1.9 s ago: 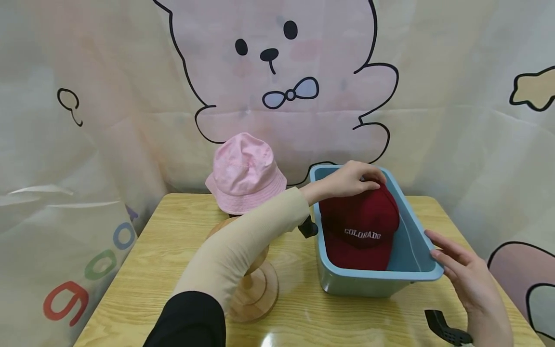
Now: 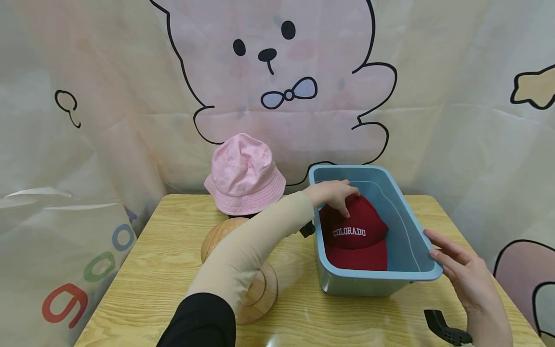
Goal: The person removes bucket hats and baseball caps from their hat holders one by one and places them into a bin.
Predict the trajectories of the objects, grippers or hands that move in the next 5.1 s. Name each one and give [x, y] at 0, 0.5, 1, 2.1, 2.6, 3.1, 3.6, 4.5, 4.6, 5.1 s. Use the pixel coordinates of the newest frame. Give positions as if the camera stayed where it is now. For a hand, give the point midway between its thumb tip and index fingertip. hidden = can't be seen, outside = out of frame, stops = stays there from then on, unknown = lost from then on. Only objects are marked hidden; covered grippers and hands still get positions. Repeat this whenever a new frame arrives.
left hand: [361, 206] [365, 198] [371, 181] [334, 144] [312, 138] [293, 136] [272, 138] [250, 142] stops

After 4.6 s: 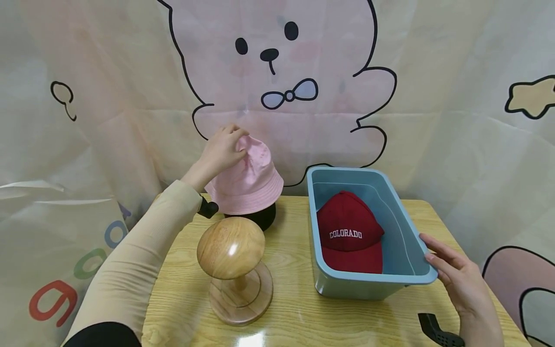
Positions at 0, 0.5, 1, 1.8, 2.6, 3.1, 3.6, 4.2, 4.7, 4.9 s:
pink bucket hat: [245, 177] [246, 178] [246, 178] [247, 178] [254, 170] [261, 168] [269, 168] [288, 172] [309, 183] [316, 186]
left hand: [250, 142] [250, 143] [246, 143] [244, 139] [251, 125] [257, 119] [267, 114] [290, 118] [313, 126] [321, 128]

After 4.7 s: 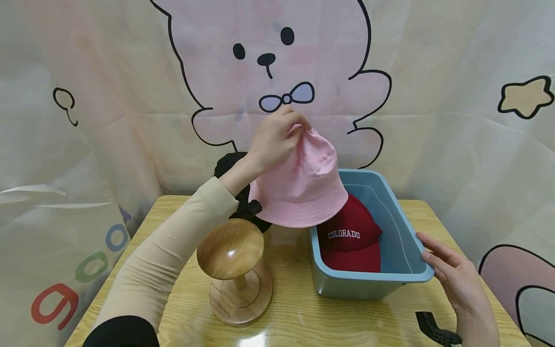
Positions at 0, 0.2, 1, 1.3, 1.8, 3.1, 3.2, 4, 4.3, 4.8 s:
pink bucket hat: [299, 180] [305, 183] [343, 198] [354, 203] [355, 211] [370, 217] [371, 218] [369, 220] [364, 220] [356, 225]
left hand: [309, 128] [317, 130] [363, 144] [379, 150] [381, 160] [396, 169] [398, 169] [381, 171] [358, 174] [353, 182]

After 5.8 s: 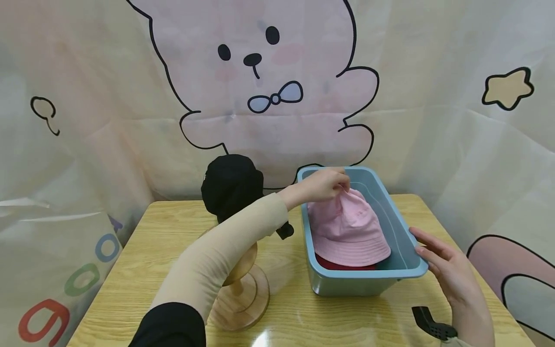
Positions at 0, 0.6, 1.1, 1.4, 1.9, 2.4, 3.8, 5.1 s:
left hand: [347, 191] [348, 208] [342, 216] [338, 221] [341, 217] [352, 201] [334, 179] [292, 175]

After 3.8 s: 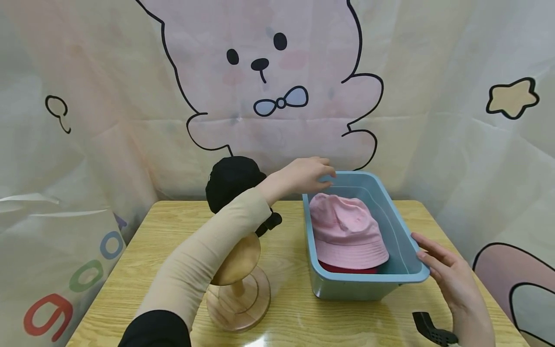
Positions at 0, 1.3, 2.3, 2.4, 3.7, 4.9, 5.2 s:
black baseball cap with letter logo: [235, 186] [235, 186] [235, 186] [235, 186] [239, 202] [245, 200] [246, 196]
left hand: [338, 183] [296, 178] [272, 179] [270, 179] [261, 181] [255, 165] [252, 160]

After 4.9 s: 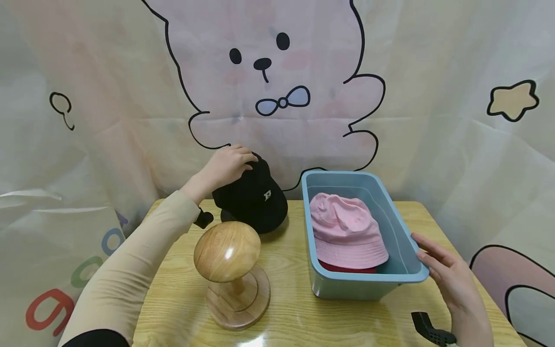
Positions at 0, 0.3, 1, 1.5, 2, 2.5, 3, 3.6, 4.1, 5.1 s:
black baseball cap with letter logo: [251, 195] [250, 191] [249, 187] [251, 186] [250, 182] [255, 178] [264, 177] [286, 189] [308, 192] [349, 204]
left hand: [257, 163] [254, 158] [250, 152] [250, 148] [252, 142] [257, 132] [272, 128] [302, 139] [328, 143] [376, 156]

